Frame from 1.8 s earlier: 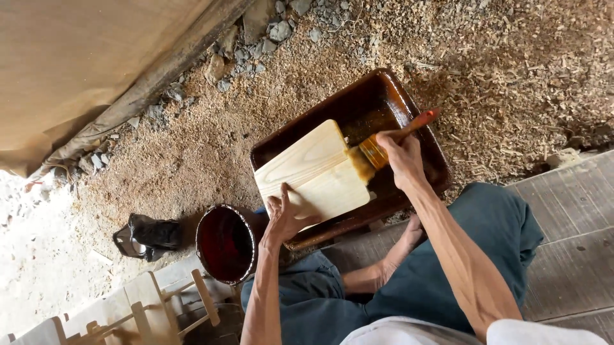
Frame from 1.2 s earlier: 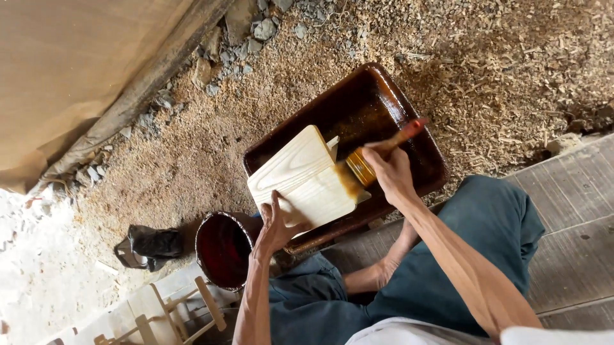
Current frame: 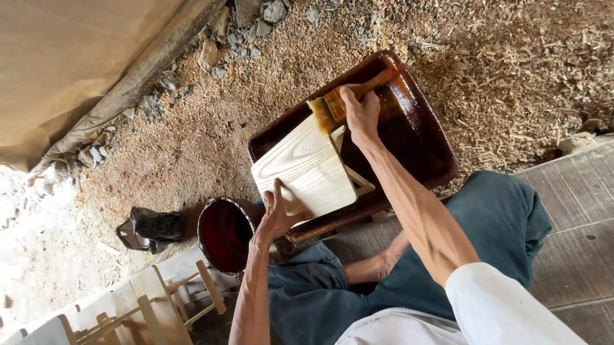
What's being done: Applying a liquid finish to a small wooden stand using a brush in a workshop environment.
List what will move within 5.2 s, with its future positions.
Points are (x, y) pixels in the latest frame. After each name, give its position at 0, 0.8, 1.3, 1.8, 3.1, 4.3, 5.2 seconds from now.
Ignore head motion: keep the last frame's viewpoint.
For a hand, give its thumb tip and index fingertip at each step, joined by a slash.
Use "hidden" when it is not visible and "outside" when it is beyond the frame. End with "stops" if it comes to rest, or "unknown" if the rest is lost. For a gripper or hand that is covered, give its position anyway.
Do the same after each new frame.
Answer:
small wooden folding stand: (303, 170) (303, 168) (303, 169) (306, 167) (317, 170) (312, 135) (310, 136)
red-handled paintbrush: (348, 95) (356, 105) (391, 180) (367, 113) (432, 184) (375, 171) (357, 177)
left hand: (313, 211)/(276, 178) (313, 212)/(276, 177) (314, 209)/(277, 176) (315, 209)/(277, 175) (336, 206)/(293, 173) (266, 176)/(259, 175) (265, 175)/(262, 174)
right hand: (339, 90)/(344, 98) (346, 95)/(350, 105) (373, 176)/(375, 172) (356, 102)/(368, 108) (424, 172)/(429, 184) (366, 163)/(360, 154) (349, 171)/(344, 160)

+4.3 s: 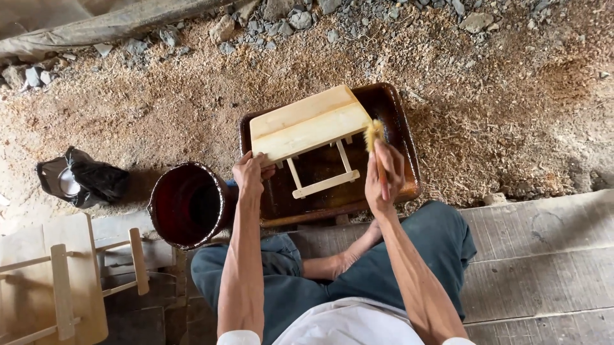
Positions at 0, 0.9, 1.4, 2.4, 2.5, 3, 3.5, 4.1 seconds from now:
red-handled paintbrush: (379, 158) (362, 161) (354, 163) (328, 162) (306, 170) (288, 180) (295, 172) (266, 186)
left hand: (257, 153)/(247, 153) (259, 150)/(251, 152) (259, 149)/(252, 151) (262, 150)/(256, 152) (262, 149)/(256, 151) (267, 153)/(264, 151) (268, 152)/(271, 150) (271, 153)/(276, 153)
right hand: (371, 152)/(373, 140) (355, 156)/(357, 143) (346, 160)/(347, 150) (319, 161)/(313, 157) (299, 169)/(294, 161) (284, 179)/(277, 171) (291, 168)/(286, 165) (261, 189)/(250, 183)

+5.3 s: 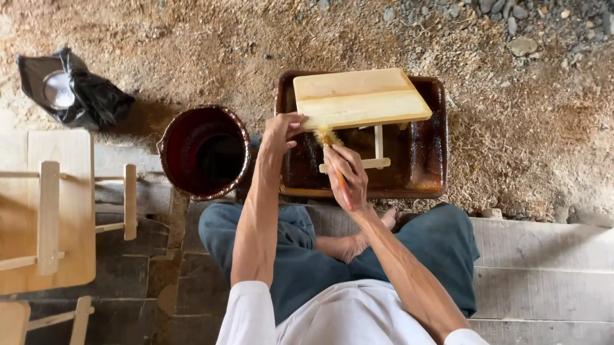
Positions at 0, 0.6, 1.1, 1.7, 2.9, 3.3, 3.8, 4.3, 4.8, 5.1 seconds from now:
red-handled paintbrush: (335, 165) (403, 145) (346, 174) (332, 173) (322, 174) (322, 183) (322, 170) (343, 172) (384, 170) (402, 171)
right hand: (328, 159)/(324, 149) (397, 137)/(396, 127) (340, 177)/(334, 173) (326, 174)/(323, 167) (314, 182)/(307, 167) (322, 187)/(309, 173) (316, 171)/(311, 163) (336, 178)/(327, 173) (374, 172)/(369, 165) (395, 168)/(396, 163)

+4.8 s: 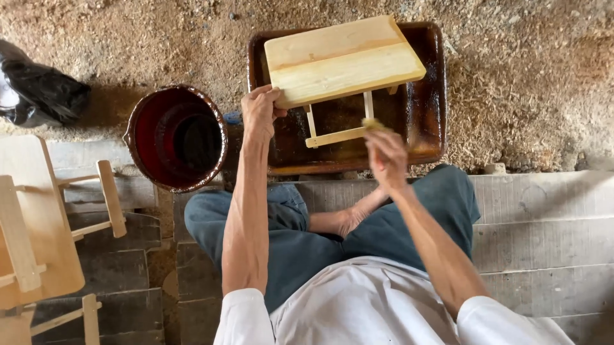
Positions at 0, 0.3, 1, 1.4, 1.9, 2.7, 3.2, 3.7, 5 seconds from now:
red-handled paintbrush: (377, 142) (397, 141) (321, 139) (315, 131) (314, 131) (344, 126) (366, 123) (386, 121) (418, 142)
right hand: (366, 144)/(360, 137) (389, 138)/(390, 133) (314, 142)/(308, 139) (316, 134)/(311, 131) (308, 137)/(308, 133) (342, 139)/(342, 136) (367, 131)/(368, 132) (378, 128)/(381, 127) (412, 137)/(412, 133)

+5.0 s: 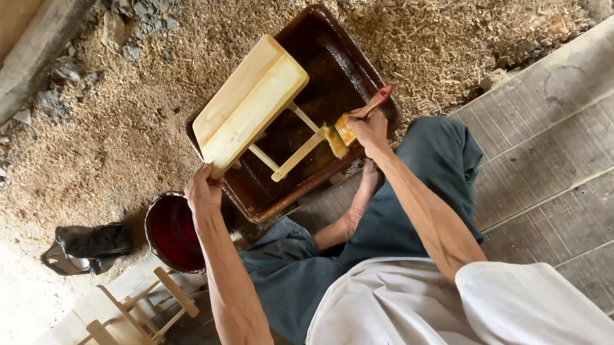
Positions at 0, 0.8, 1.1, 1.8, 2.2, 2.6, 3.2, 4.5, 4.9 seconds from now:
small wooden folding stand: (254, 110) (252, 114) (232, 106) (143, 174) (143, 182) (138, 183) (144, 173) (175, 188) (184, 175)
red-handled paintbrush: (355, 119) (268, 203) (305, 146) (255, 202) (263, 203) (266, 196) (268, 154) (203, 186) (187, 181)
left hand: (206, 164)/(205, 162) (204, 163)/(202, 162) (201, 156)/(202, 154) (202, 145)/(203, 145) (203, 144)/(202, 143) (203, 144)/(203, 142) (207, 149)/(209, 145) (266, 180)/(265, 172) (279, 155)/(281, 147)
right hand: (345, 118)/(346, 114) (265, 207)/(260, 199) (298, 153)/(292, 151) (257, 203)/(243, 203) (266, 207)/(253, 205) (269, 203)/(257, 201) (272, 157)/(262, 162) (203, 188)/(195, 190) (188, 185)/(184, 185)

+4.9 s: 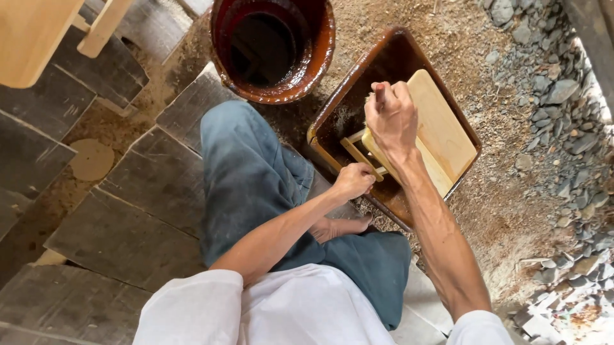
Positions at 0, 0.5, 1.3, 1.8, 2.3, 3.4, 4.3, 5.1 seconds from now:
small wooden folding stand: (427, 137) (417, 140) (418, 135) (418, 135) (416, 131) (412, 137) (415, 160) (421, 149)
red-handled paintbrush: (378, 101) (365, 100) (370, 175) (379, 134) (360, 55) (291, 59) (449, 136) (480, 139)
left hand: (373, 178)/(372, 172) (382, 169)/(378, 164) (371, 214)/(367, 211) (376, 191)/(365, 188) (376, 161)/(373, 157) (379, 161)/(376, 161) (386, 187)/(398, 166) (390, 202)/(407, 173)
right hand: (370, 99)/(367, 91) (362, 102)/(360, 96) (368, 169)/(364, 160) (369, 129)/(366, 124) (344, 50)/(348, 29) (285, 48)/(282, 34) (432, 138)/(427, 129) (482, 126)/(478, 126)

